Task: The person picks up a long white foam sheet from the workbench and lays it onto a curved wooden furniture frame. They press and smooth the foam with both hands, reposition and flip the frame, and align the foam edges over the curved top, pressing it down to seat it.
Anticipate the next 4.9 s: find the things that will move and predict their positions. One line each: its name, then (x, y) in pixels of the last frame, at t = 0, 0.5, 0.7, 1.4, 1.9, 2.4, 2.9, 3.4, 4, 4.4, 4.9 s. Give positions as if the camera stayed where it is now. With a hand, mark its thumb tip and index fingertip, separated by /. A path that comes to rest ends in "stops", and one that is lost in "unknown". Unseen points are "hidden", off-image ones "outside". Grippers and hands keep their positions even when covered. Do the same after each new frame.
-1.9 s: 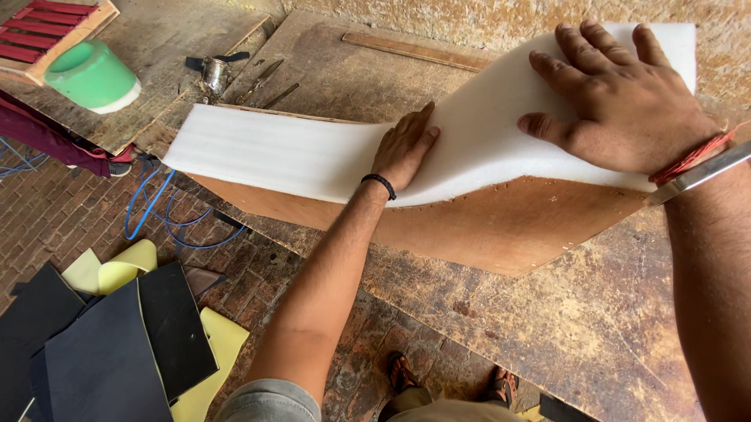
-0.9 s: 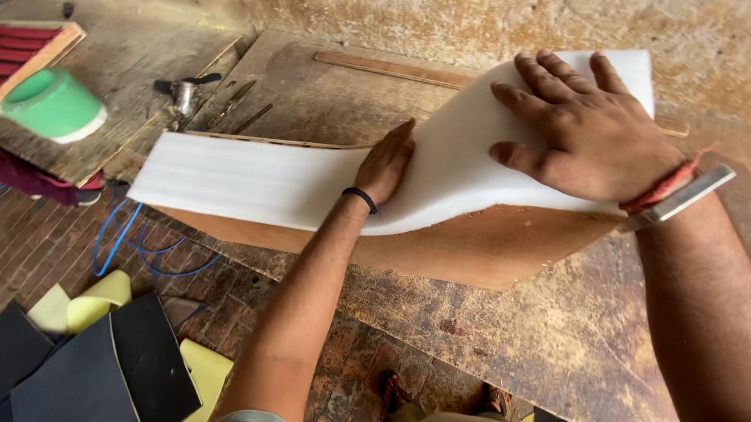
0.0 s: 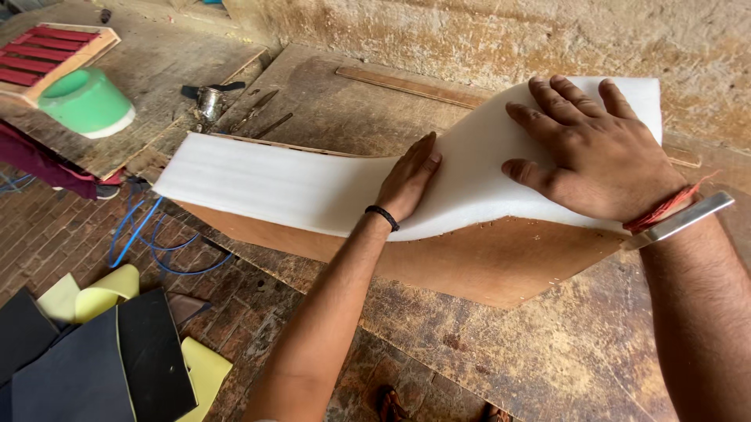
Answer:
long white foam sheet: (437, 188) (424, 190) (418, 192) (420, 188) (434, 187) (396, 189) (388, 197) (404, 185) (399, 187) (393, 189) (391, 187)
left hand: (434, 155)/(429, 135) (411, 226)/(400, 173) (407, 235)/(393, 184) (416, 232)/(405, 184) (405, 192)/(412, 138) (477, 120)/(464, 91) (463, 117)/(431, 79) (501, 130)/(501, 91) (505, 130)/(503, 91) (481, 143)/(475, 110) (361, 261)/(358, 239)
right hand: (512, 167)/(523, 106) (509, 169)/(519, 106) (508, 168)/(518, 105) (509, 164)/(521, 104) (507, 163)/(519, 103) (505, 173)/(513, 113) (502, 168)/(511, 113) (521, 142)/(526, 85) (516, 141)/(526, 77) (516, 133)/(519, 76) (458, 184)/(459, 146)

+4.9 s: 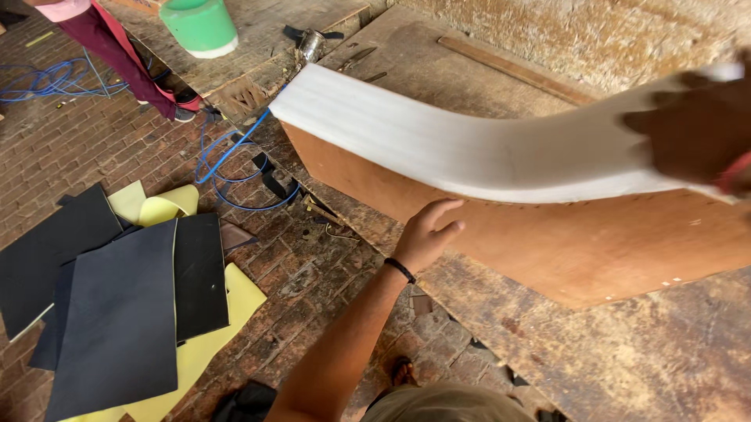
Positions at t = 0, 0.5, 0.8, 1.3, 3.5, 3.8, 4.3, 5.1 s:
long white foam sheet: (516, 156) (537, 169) (483, 170) (423, 144) (488, 184) (474, 180) (459, 173) (436, 148)
left hand: (462, 224)/(460, 202) (394, 243)/(398, 235) (341, 200)/(344, 193) (280, 115)/(278, 110) (303, 105)/(298, 110) (297, 110)/(297, 116) (283, 86)/(284, 92) (256, 1)/(289, 8)
right hand: (605, 166)/(610, 127) (446, 156)/(474, 127) (456, 164)/(483, 136) (441, 156)/(470, 131) outside outside outside (406, 200)/(438, 165)

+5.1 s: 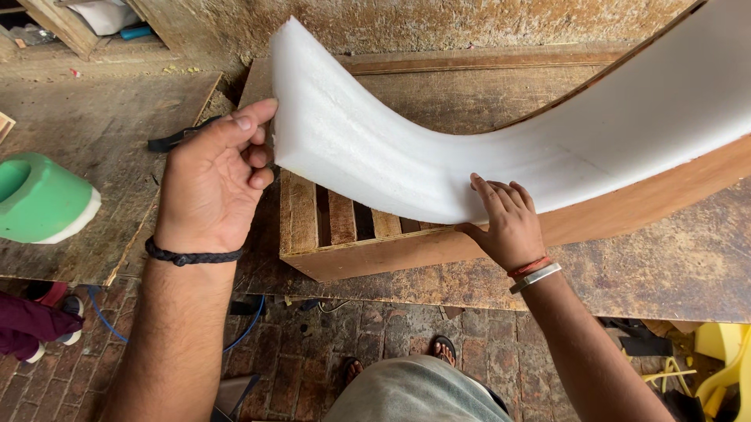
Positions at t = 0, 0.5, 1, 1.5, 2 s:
long white foam sheet: (522, 164) (529, 146) (533, 130) (525, 154) (520, 162)
left hand: (240, 124)/(269, 110) (175, 74)/(206, 80) (138, 47)/(143, 68) (174, 83)/(188, 81) (169, 163)/(177, 132)
right hand: (460, 230)/(477, 179) (467, 200)/(472, 173) (457, 181)/(471, 154) (459, 214)/(470, 172) (601, 212)/(546, 114)

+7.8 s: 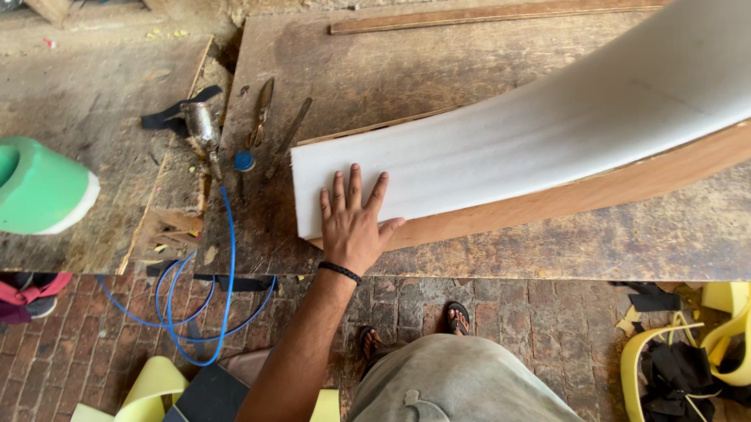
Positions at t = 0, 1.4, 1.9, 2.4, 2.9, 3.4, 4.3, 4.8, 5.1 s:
long white foam sheet: (563, 129) (580, 144) (648, 117) (633, 107) (620, 119) (616, 130) (487, 136) (460, 156) (442, 162)
left hand: (404, 219)/(386, 172) (648, 157)/(626, 85) (744, 91)/(709, 27) (737, 90)/(710, 27) (700, 127)/(676, 68) (584, 168)/(558, 108) (365, 206)/(327, 166) (261, 173)/(284, 150) (264, 166)/(289, 160)

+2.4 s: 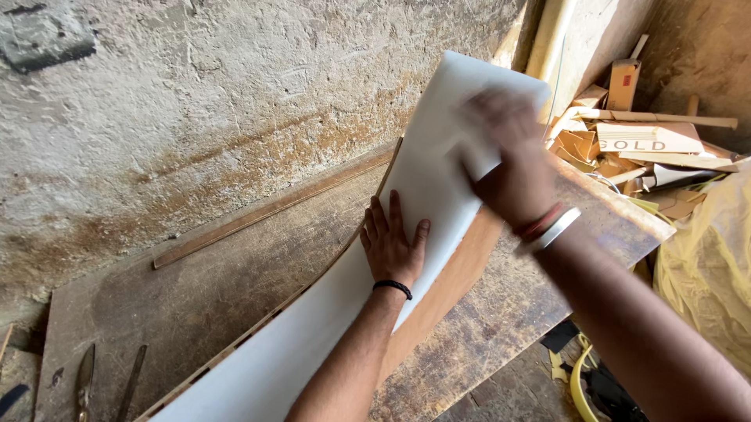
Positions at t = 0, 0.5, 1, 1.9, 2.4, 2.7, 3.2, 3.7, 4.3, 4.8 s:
long white foam sheet: (370, 264) (379, 264) (390, 265) (298, 319) (274, 356) (250, 379) (239, 391) (228, 403) (311, 333) (333, 301)
left hand: (426, 221)/(392, 191) (424, 250)/(393, 217) (386, 302)/(347, 264) outside outside outside outside outside outside/(193, 411) outside/(193, 398)
right hand: (463, 155)/(475, 109) (396, 222)/(395, 173) (357, 270)/(353, 231) (290, 310)/(283, 267) outside/(187, 355) outside/(150, 403) outside/(152, 410) outside/(131, 408) (275, 373)/(301, 321) (275, 372)/(282, 326)

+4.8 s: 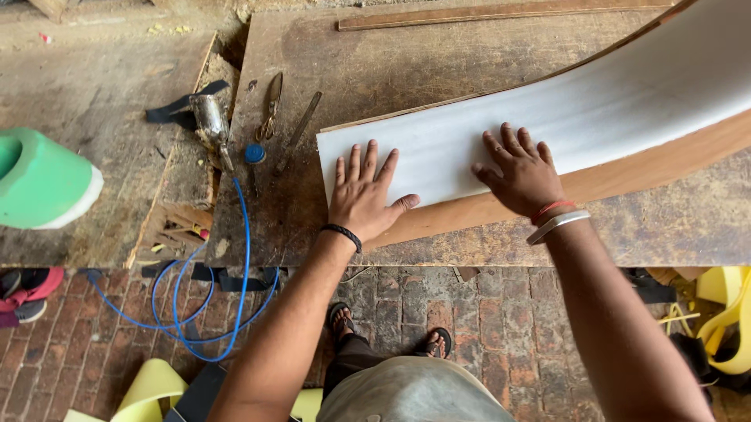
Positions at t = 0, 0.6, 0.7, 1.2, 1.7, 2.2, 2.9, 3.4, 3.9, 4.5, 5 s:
long white foam sheet: (581, 117) (553, 123) (562, 124) (581, 121) (591, 132) (635, 118) (653, 89) (624, 104) (689, 92) (698, 84) (667, 88)
left hand: (418, 199)/(393, 147) (370, 132)/(338, 91) (373, 130)/(336, 84) (411, 137)/(378, 78) (436, 197)/(428, 146) (631, 120)/(629, 27) outside (737, 70)/(709, 12) outside/(720, 28) (746, 76)/(713, 20) (700, 62)/(671, 14)
right hand: (475, 160)/(488, 126) (438, 140)/(453, 98) (440, 141)/(455, 100) (450, 146)/(463, 108) (565, 99)/(602, 57) (533, 140)/(570, 104) (511, 184)/(513, 142) outside outside outside outside

